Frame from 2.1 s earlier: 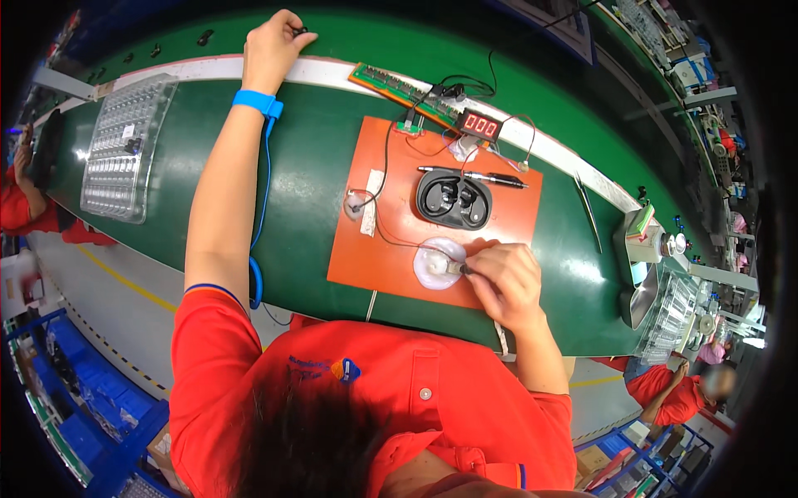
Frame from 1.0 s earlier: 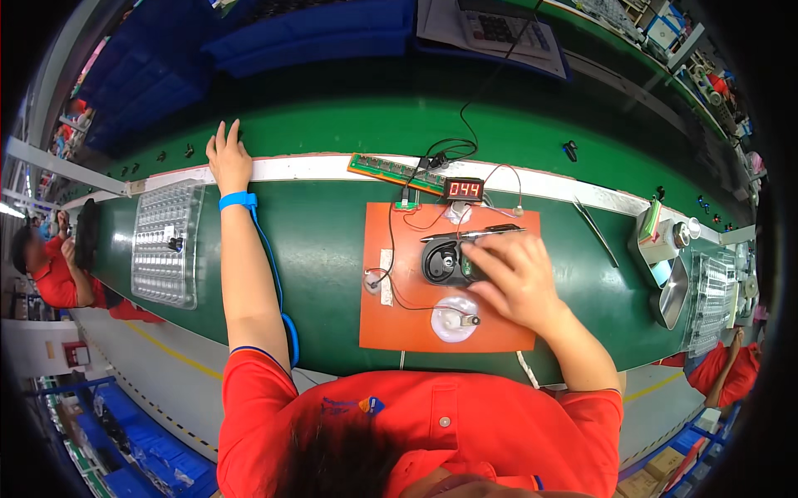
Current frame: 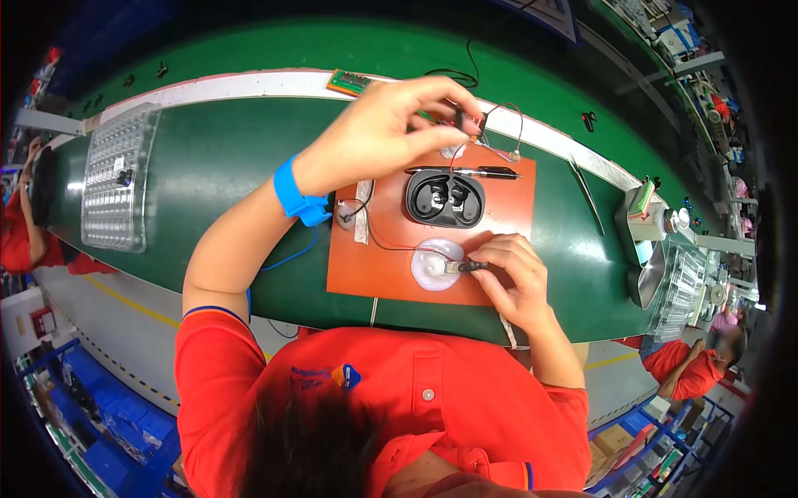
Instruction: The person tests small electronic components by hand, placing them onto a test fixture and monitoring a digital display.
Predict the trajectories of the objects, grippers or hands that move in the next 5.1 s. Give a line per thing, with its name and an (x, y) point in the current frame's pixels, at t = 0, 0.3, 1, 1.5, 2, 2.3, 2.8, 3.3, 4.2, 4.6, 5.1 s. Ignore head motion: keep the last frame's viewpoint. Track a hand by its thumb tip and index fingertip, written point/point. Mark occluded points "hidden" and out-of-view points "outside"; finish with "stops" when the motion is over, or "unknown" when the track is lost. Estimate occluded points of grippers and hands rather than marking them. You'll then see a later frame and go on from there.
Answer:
metal tweezers: (587, 194) (587, 194) (587, 194) (587, 194) (587, 194) (587, 194) (587, 194) (587, 194) (590, 193) (679, 250) (672, 241)
black earbud: (471, 265) (461, 269) (580, 119) (612, 130) stops
black earbud: (461, 120) (455, 154) (466, 210) (465, 207) (464, 204) (462, 201) (483, 239) (462, 268) (618, 129) stops
black earbud: (162, 70) (162, 70) (162, 70) (162, 70) (162, 70) (195, 61) (201, 59) (435, 116) (458, 202) stops
left hand: (465, 139)/(476, 114) (456, 165)/(473, 137) (463, 219)/(458, 213) (482, 203)/(472, 191) (312, 8)/(306, 8) (198, 62)/(189, 52) (207, 59)/(198, 54) (421, 123)/(440, 109) (437, 132)/(455, 131) (280, 38)/(285, 28) (272, 41)/(276, 31)
right hand: (478, 272)/(480, 258) (471, 273)/(473, 264) (574, 117)/(582, 108) (519, 215)/(526, 192) (465, 230)/(469, 194) (457, 225)/(466, 189) (475, 248)/(482, 227) (469, 272)/(469, 264) (589, 212)/(598, 208) (685, 264)/(689, 254) (675, 257)/(677, 245)

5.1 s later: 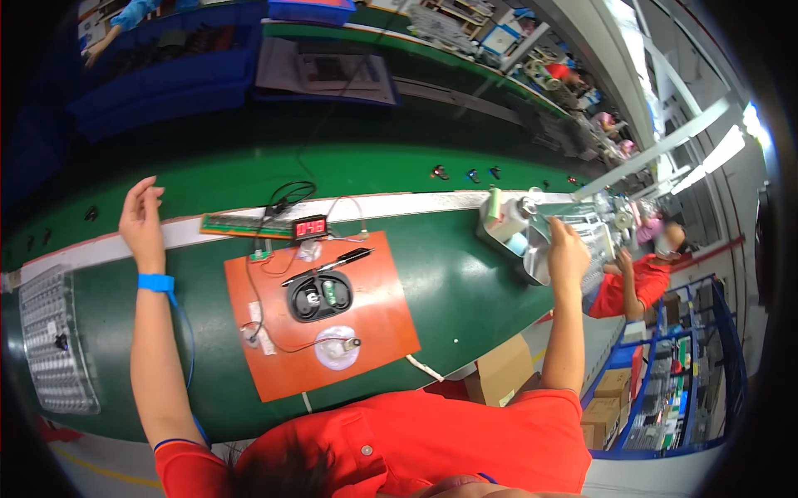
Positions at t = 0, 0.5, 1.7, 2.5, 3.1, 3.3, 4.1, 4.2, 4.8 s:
metal tweezers: (545, 220) (370, 195) (381, 192) (504, 233) (545, 290) (543, 291) (542, 295) (541, 297) (557, 290)
right hand: (553, 231)/(550, 220) (393, 206)/(380, 194) (399, 205)/(385, 189) (513, 257)/(510, 243) (547, 301)/(547, 298) (544, 300)/(538, 301) (538, 306)/(535, 303) (539, 307)/(538, 304) (555, 299)/(555, 292)

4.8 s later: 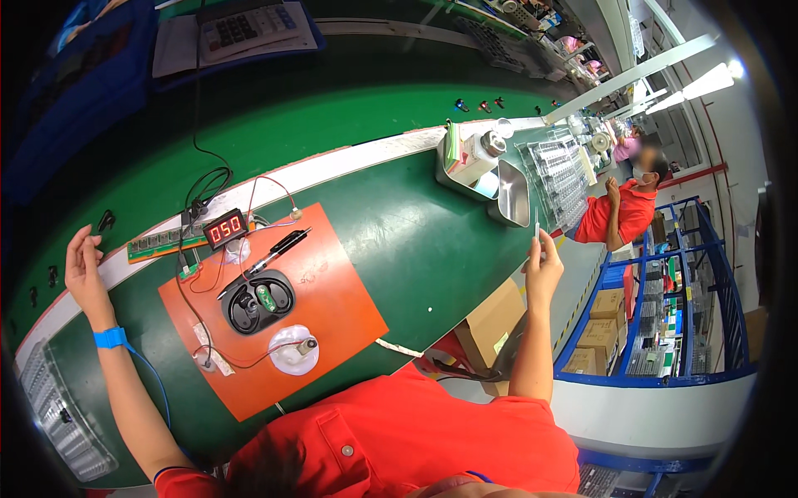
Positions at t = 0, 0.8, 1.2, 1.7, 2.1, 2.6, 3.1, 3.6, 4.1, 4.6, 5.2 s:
metal tweezers: (537, 230) (525, 220) (385, 188) (355, 135) (360, 131) (379, 128) (548, 208) (553, 224) hidden hidden hidden
black earbud: (34, 295) (34, 295) (34, 295) (34, 295) (34, 295) (34, 295) (34, 295) (77, 240) (85, 235) (73, 247) (83, 329)
left hand: (86, 241)/(87, 226) (97, 237)/(93, 221) (127, 214)/(138, 193) (111, 220)/(115, 204) (94, 224)/(95, 207) (91, 226)/(89, 208) (92, 223)/(90, 205) (83, 229)/(81, 212) (93, 224)/(90, 207) (91, 219)/(87, 201) (108, 277)/(105, 262)
right hand: (535, 237)/(535, 229) (531, 226)/(533, 211) (403, 202)/(405, 200) (366, 154)/(362, 144) (371, 153)/(367, 142) (379, 151)/(379, 141) (537, 216)/(539, 205) (547, 230)/(549, 215) (533, 226)/(540, 199) (526, 222)/(531, 199) (526, 200)/(527, 205)

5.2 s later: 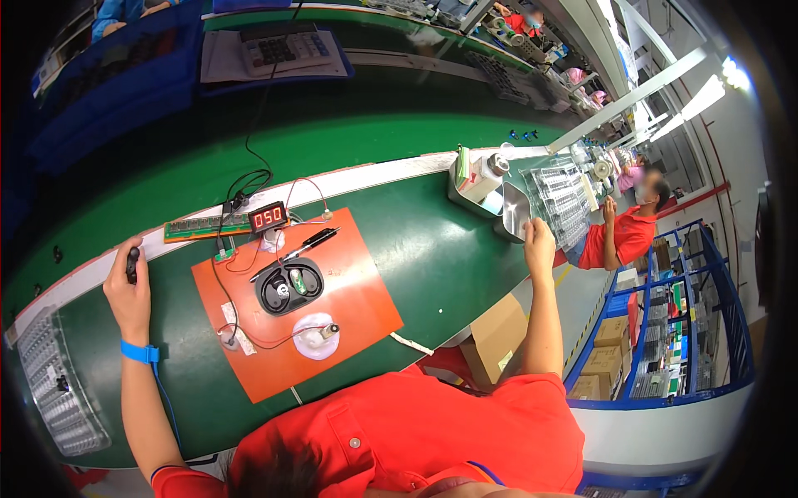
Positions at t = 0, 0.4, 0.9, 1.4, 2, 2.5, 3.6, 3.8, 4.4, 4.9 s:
right hand: (529, 220)/(530, 225) (524, 209)/(532, 216) (509, 224)/(534, 205) (413, 224)/(420, 212) (411, 194)/(411, 197) (391, 166)/(393, 165) (520, 212)/(522, 210) stops

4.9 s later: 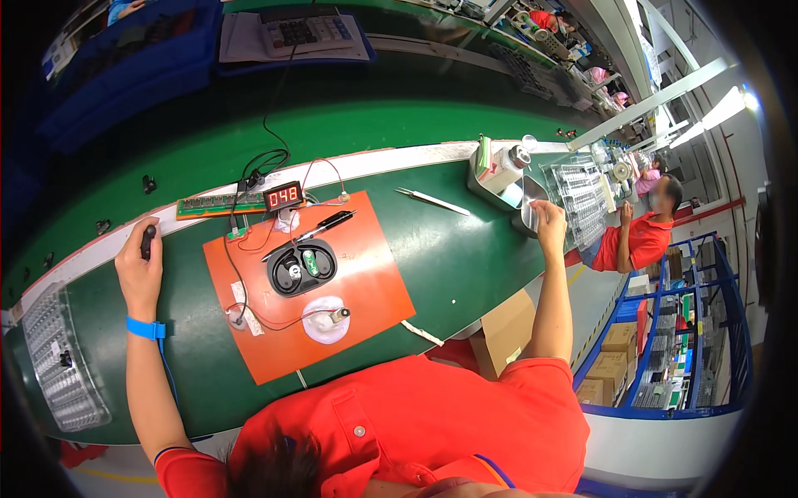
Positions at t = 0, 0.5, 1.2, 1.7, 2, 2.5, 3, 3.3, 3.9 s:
black earbud: (311, 263) (311, 263) (311, 263) (311, 263) (311, 263) (343, 294) (342, 316) (372, 159) (430, 141)
black earbud: (147, 242) (149, 242) (167, 253) (167, 249) stops
black earbud: (148, 184) (148, 184) (148, 184) (188, 163) (188, 176) (303, 246) (311, 253) (315, 257) (313, 260)
black earbud: (102, 225) (102, 225) (102, 225) (102, 225) (102, 225) (102, 225) (102, 225) (102, 225) (187, 186)
left hand: (154, 229)/(151, 220) (155, 230)/(153, 220) (171, 245)/(168, 228) (182, 174)/(186, 153) (193, 182)/(191, 167) (311, 236)/(301, 237) (330, 243)/(314, 242) (194, 185)/(183, 172) (188, 173)/(172, 169)
right hand: (538, 204)/(534, 204) (540, 208)/(537, 212) (429, 197)/(424, 172) (366, 215)/(361, 204) (342, 257)/(337, 235) (348, 302)/(341, 282) (359, 307)/(353, 303) (372, 165)/(376, 155) (321, 281)/(314, 248)

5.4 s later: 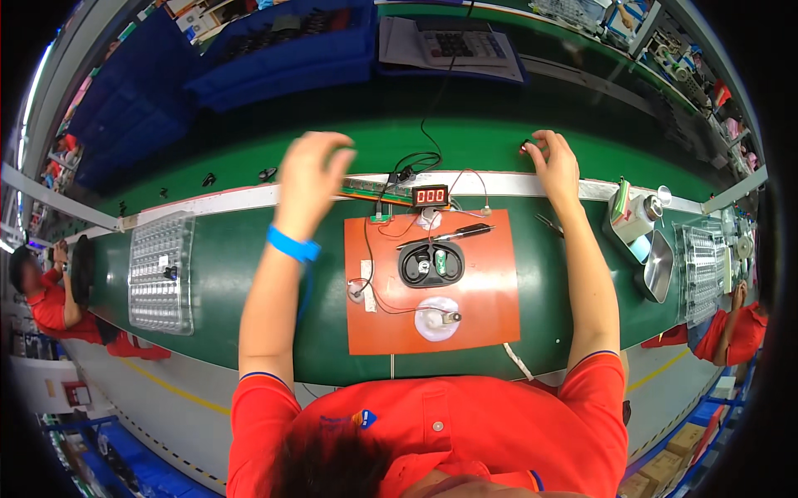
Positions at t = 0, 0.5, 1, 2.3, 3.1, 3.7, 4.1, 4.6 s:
black earbud: (527, 148) (512, 162) stops
black earbud: (440, 261) (437, 264) (458, 291) (490, 161) stops
black earbud: (267, 173) (267, 165) (421, 207) (444, 259) (466, 306) (499, 190) (510, 129) (498, 134)
black earbud: (208, 179) (208, 179) (208, 179) (250, 170) (440, 246) (444, 259) stops
left hand: (347, 163)/(341, 152) (272, 170)/(266, 153) (412, 213)/(415, 193) (251, 175)/(249, 161) (449, 250)/(448, 239) (340, 208)/(334, 184) (312, 217)/(311, 196) (300, 210)/(296, 195)
right hand: (527, 149)/(532, 140) (439, 282)/(439, 248) (461, 302)/(462, 283) (494, 188)/(498, 170) (467, 306)/(468, 291) (486, 275)/(485, 267) (512, 142)/(515, 128) (446, 273)/(447, 247)

